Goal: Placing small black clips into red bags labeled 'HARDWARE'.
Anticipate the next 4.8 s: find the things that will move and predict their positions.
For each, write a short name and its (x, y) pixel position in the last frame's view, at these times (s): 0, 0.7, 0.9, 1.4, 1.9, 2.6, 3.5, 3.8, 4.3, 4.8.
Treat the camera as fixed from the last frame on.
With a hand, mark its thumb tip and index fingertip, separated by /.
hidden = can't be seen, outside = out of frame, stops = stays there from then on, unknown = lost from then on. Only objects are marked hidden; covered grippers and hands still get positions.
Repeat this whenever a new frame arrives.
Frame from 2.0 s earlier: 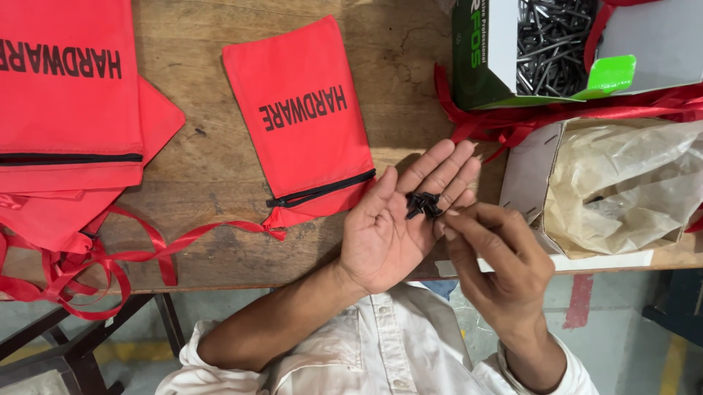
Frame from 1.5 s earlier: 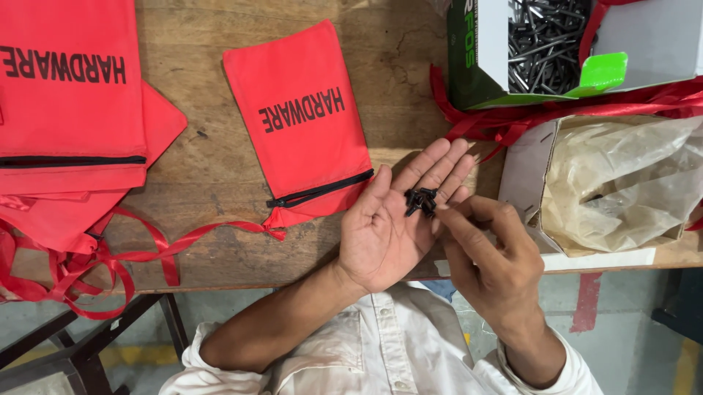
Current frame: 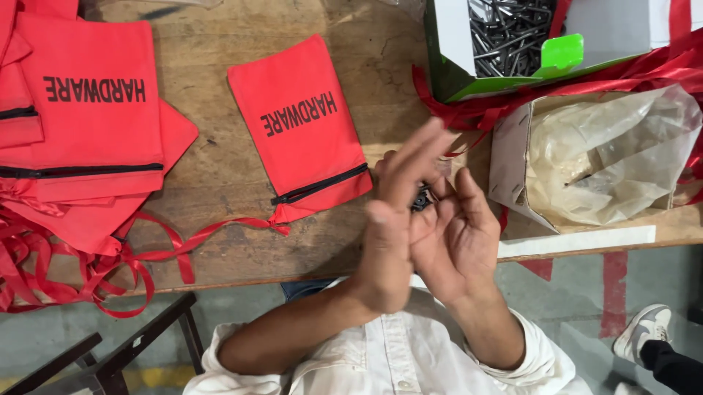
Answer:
bunch of small black clips: (421, 197) (420, 198) (415, 199) (405, 200) (401, 204) (366, 182) hidden hidden hidden hidden
red HARDWARE zipper bag: (300, 127) (300, 127) (300, 127) (297, 126) (293, 124) (312, 120) (292, 107) (303, 134) (294, 136) (289, 141)
left hand: (376, 212)/(435, 139) (321, 192)/(311, 169) (314, 186)/(307, 177) (311, 180)/(299, 177) (308, 175)/(296, 180) (337, 178)/(322, 169) (267, 115)/(259, 114) (263, 141)/(251, 137) (258, 147)/(247, 141) (261, 153)/(247, 149)
right hand: (474, 174)/(421, 157) (521, 176)/(408, 155) (515, 175)/(403, 155) (502, 176)/(392, 157) (494, 178)/(388, 163) (440, 137)/(362, 151) (384, 59)/(270, 83) (385, 215)/(339, 170) (585, 31)/(581, 15) (486, 26)/(480, 8)

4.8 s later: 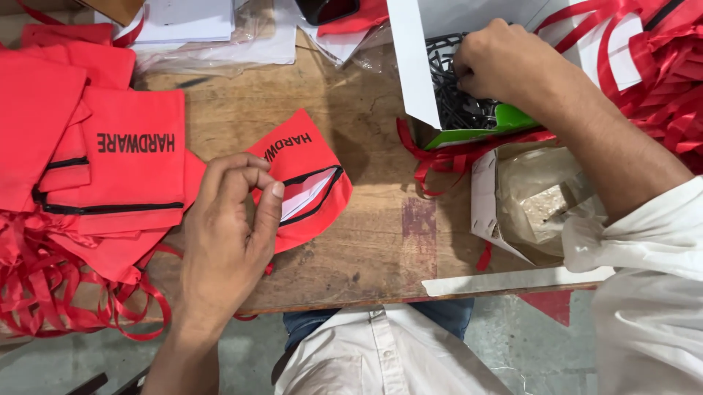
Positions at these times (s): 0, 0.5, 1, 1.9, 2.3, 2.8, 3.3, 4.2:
red HARDWARE zipper bag: (301, 179) (300, 175) (285, 174) (325, 170) (315, 173) (319, 174) (333, 175) outside
black hex key: hidden (501, 6) (291, 184) hidden hidden hidden hidden hidden
left hand: (277, 186)/(267, 183) (279, 180)/(269, 177) (268, 175)/(259, 169) (323, 252)/(315, 234) (327, 264)/(319, 248) (333, 285)/(322, 284) (318, 279)/(307, 290) (361, 240)/(360, 232)
right hand: (467, 86)/(461, 73) (560, 28)/(536, 18) (335, 201)/(318, 189) (351, 260)/(331, 236) (341, 248)/(327, 234) (347, 249)/(336, 233) (403, 194)/(400, 174) outside

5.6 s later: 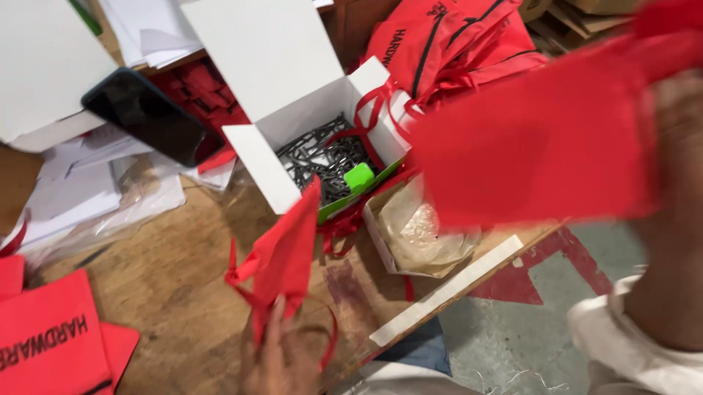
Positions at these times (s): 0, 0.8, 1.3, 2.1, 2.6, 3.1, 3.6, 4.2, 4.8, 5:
red HARDWARE zipper bag: (283, 258) (292, 256) (297, 294) (259, 375) (281, 376) (236, 283) (254, 279) (279, 377) (279, 376) (263, 280)
red HARDWARE zipper bag: hidden (290, 312) (345, 313) (297, 264) (296, 276) (268, 320) (305, 308) (285, 257) (287, 301) (300, 292)
left hand: (300, 321)/(290, 301) (304, 342)/(304, 334) (297, 368)/(293, 348) (282, 344)/(275, 364) (303, 340)/(285, 361) (302, 344)/(291, 341) (300, 343)/(290, 339) (291, 339)/(288, 347) (295, 340)/(289, 325) (285, 340)/(282, 324)

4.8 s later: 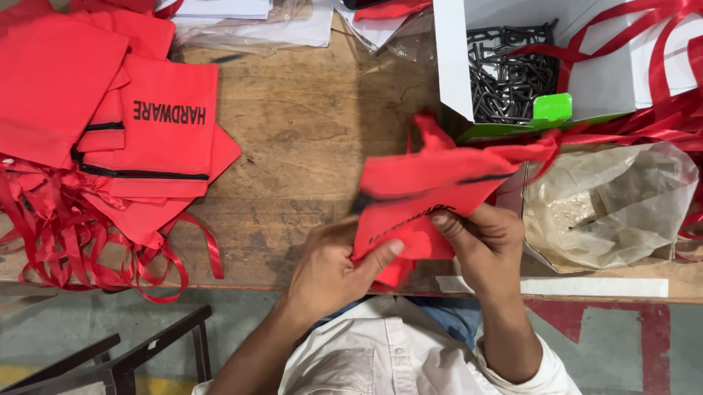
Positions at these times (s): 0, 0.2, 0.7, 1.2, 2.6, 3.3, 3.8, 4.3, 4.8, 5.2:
red HARDWARE zipper bag: (395, 271) (406, 164) (438, 188) (314, 137) (311, 126) stops
red HARDWARE zipper bag: (428, 200) (435, 197) (435, 264) (487, 128) (415, 211) (430, 233) (439, 242) (438, 246) (431, 240) (441, 241)
left hand: (397, 240)/(395, 222) (378, 233)/(380, 217) (391, 268)/(385, 229) (312, 188)/(301, 167) (393, 261)/(398, 177) (391, 236)/(381, 200) (437, 273)/(432, 276) (436, 321)/(421, 312) (413, 288)/(413, 290) (413, 283)/(426, 273)
right hand: (437, 219)/(437, 197) (419, 244)/(414, 227) (422, 243)/(417, 224) (464, 216)/(456, 210) (396, 248)/(403, 231) (461, 233)/(467, 215) (476, 233)/(495, 204) (471, 246)/(467, 209) (471, 247)/(464, 205) (520, 77)/(520, 54)

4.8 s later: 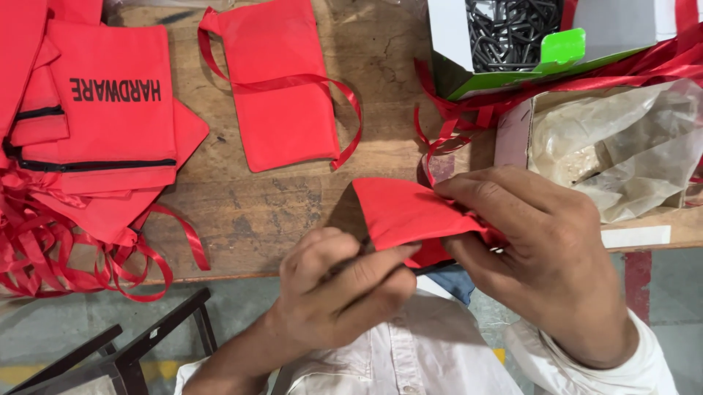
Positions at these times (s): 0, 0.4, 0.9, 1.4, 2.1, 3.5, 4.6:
red HARDWARE zipper bag: (417, 219) (429, 219) (428, 214) (426, 195) (428, 185) (383, 185) (383, 209)
black hex key: hidden hidden outside (480, 184) hidden hidden hidden
left hand: (400, 272)/(400, 277) (400, 266)/(413, 257) (399, 259)/(406, 244) (402, 241)/(410, 227) (401, 229)/(412, 217) (442, 250)/(427, 217) (361, 206)/(356, 179)
right hand: (462, 225)/(454, 180) (515, 16)/outside outside (539, 218)/(540, 180) (474, 237)/(466, 137) (478, 224)/(465, 192) (620, 222)/(627, 185)

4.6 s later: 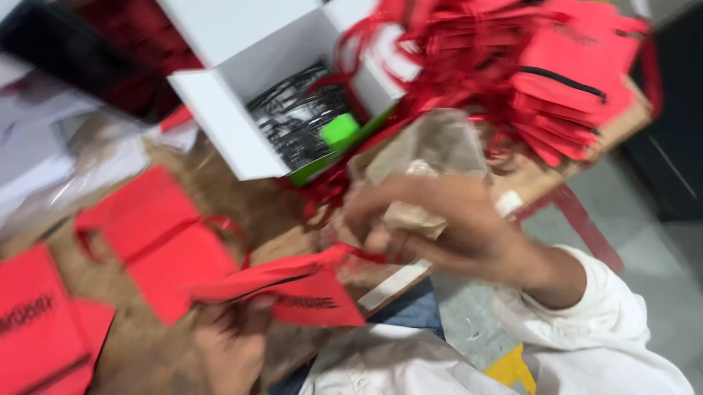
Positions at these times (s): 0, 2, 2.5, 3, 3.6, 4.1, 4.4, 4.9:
red HARDWARE zipper bag: (291, 291) (263, 259) (263, 258) (262, 258) (281, 256) (303, 309) (302, 313) (323, 310)
red HARDWARE zipper bag: (577, 57) outside (615, 68) (658, 94) (288, 236) (243, 241) (256, 238) (275, 229)
left hand: (271, 298)/(257, 278) (253, 275)/(239, 255) unknown
right hand: (397, 230)/(381, 208) (643, 143)/(654, 113) (604, 104)/(594, 77) (557, 160)/(582, 111) (323, 256)/(318, 232) (296, 252)/(295, 242) (311, 245)/(302, 228) (322, 239)/(309, 217)

